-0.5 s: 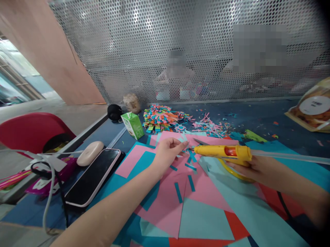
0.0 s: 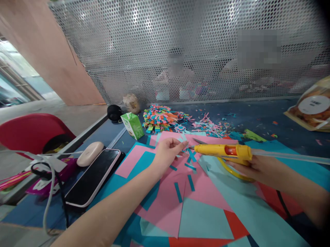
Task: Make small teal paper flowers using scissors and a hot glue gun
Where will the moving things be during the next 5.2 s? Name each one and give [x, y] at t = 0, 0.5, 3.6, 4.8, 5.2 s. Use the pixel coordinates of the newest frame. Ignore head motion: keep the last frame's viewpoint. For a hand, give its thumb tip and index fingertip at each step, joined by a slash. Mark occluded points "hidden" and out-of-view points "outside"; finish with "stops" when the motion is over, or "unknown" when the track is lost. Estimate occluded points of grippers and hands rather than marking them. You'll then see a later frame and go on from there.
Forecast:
yellow hot glue gun: hidden [227, 152] hidden [276, 142] [276, 142]
small teal paper flower: [185, 143] [185, 143] [181, 142] [205, 165] [208, 157]
left hand: [190, 141]/[181, 147] [189, 140]/[181, 147] [186, 136]/[177, 144] [207, 158]/[197, 166] [197, 147]/[193, 156]

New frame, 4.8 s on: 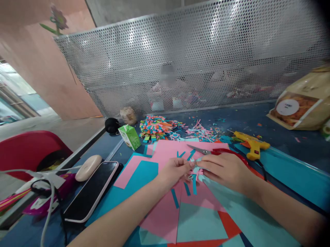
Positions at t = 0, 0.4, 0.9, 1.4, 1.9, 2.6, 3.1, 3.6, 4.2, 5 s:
small teal paper flower: [197, 169] [200, 161] [202, 155] [201, 160] [200, 164] stops
left hand: [198, 162]/[191, 171] [188, 152]/[186, 162] [150, 134]/[153, 134] [191, 166]/[198, 155] [195, 170]/[195, 151] [197, 176]/[205, 168] [197, 176]/[205, 167] [188, 160]/[191, 149] [190, 161]/[190, 151] [193, 165]/[193, 154]
right hand: [204, 170]/[197, 166] [203, 164]/[207, 168] [203, 157]/[214, 165] [202, 162]/[211, 169] [206, 166]/[205, 169] [214, 169]/[204, 165] [212, 168]/[204, 167] [203, 167]/[214, 175] [202, 169]/[211, 175] [206, 169]/[205, 171]

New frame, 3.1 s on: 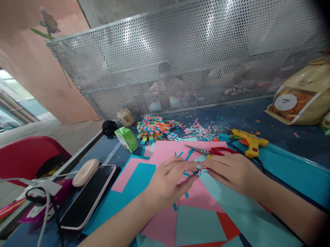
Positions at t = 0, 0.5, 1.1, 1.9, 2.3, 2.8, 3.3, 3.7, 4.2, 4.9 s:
left hand: [194, 178]/[202, 169] [184, 162]/[187, 150] [187, 162]/[187, 152] [190, 167]/[190, 155] [188, 171]/[192, 155] [188, 170]/[195, 159] [192, 177]/[196, 156] [190, 176]/[201, 165] [191, 172]/[195, 158] [192, 166]/[191, 158]
right hand: [209, 169]/[202, 167] [201, 168]/[212, 175] [200, 169]/[209, 175] [203, 170]/[203, 171] [206, 171]/[202, 172] [204, 169]/[205, 171] [208, 170]/[203, 168] [207, 171]/[201, 167] [204, 171]/[200, 171] [198, 166]/[205, 174]

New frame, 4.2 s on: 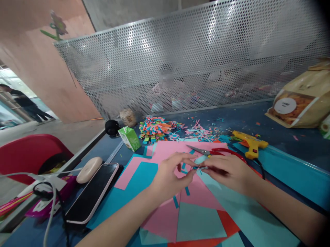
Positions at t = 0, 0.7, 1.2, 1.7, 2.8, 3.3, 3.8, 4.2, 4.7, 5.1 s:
small teal paper flower: [199, 168] [199, 167] [201, 166] [201, 166] [200, 168] [200, 169] [201, 166] [201, 166] [201, 166] [204, 161]
left hand: [193, 171]/[197, 157] [193, 165]/[192, 157] [197, 166]/[193, 157] [196, 163]/[191, 155] [193, 165]/[191, 155] [190, 167]/[191, 155] [191, 164]/[191, 153] [192, 166]/[193, 154] [195, 168]/[194, 156] [188, 160]/[185, 151]
right hand: [205, 170]/[201, 170] [199, 165]/[205, 173] [198, 164]/[204, 170] [201, 165]/[207, 171] [200, 167]/[204, 172] [200, 168]/[204, 173] [200, 166]/[202, 168] [200, 165]/[206, 169] [200, 166]/[204, 170] [205, 160]/[204, 163]

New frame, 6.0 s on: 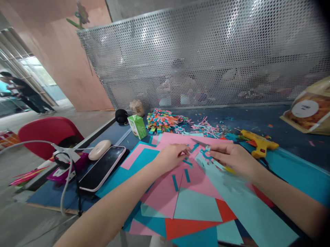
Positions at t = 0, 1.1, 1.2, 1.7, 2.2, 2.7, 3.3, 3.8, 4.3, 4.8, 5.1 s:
small teal paper flower: [207, 155] [208, 149] [209, 148] [210, 146] [210, 148] [203, 158] [220, 140] [205, 160] [197, 166] stops
left hand: [187, 157]/[192, 154] [192, 163]/[196, 159] [192, 162]/[196, 159] [183, 150]/[188, 148] [188, 157]/[191, 140] [187, 152]/[193, 149] [168, 130]/[176, 138] [191, 155]/[188, 160] [189, 147]/[183, 152] [165, 127]/[164, 111] [179, 163]/[188, 152]
right hand: [207, 153]/[206, 154] [209, 153]/[208, 143] [210, 153]/[208, 143] [210, 152]/[212, 143] [210, 153]/[211, 144] [205, 163]/[202, 156] [216, 142]/[220, 140] [205, 164]/[203, 157] [197, 167]/[194, 163] [196, 167]/[192, 161] [196, 167]/[195, 163]

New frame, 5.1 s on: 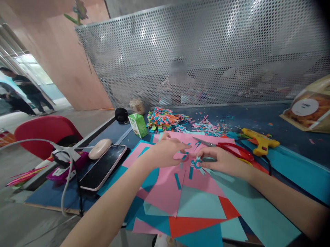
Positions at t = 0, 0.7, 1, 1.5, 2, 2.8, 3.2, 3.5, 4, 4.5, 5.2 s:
yellow hot glue gun: [261, 141] [261, 141] [261, 141] [261, 141] [261, 141] [261, 141] [261, 141] [261, 141] [261, 141] [256, 131] [249, 120]
small teal paper flower: [197, 164] [197, 165] [197, 165] [201, 157] [207, 153] [207, 179] stops
small teal paper strip: [185, 153] [185, 153] [185, 153] [185, 153] [186, 150] [188, 144] [201, 162] [203, 159] [197, 152] [194, 149] [192, 146]
left hand: [181, 161]/[189, 150] [182, 160]/[193, 158] [181, 156]/[191, 150] [184, 154]/[194, 147] [194, 174]/[203, 145] [192, 146]/[189, 133] [203, 164]/[203, 140] [202, 161]/[203, 145] [198, 154]/[197, 143] [196, 150]/[192, 139] [195, 147]/[190, 140]
right hand: [198, 165]/[196, 161] [198, 165]/[197, 163] [199, 165]/[195, 162] [203, 159]/[202, 155] [209, 154]/[208, 149] [209, 174]/[205, 168] [202, 165]/[203, 167] [207, 157]/[206, 162] [233, 135]/[235, 138] unknown

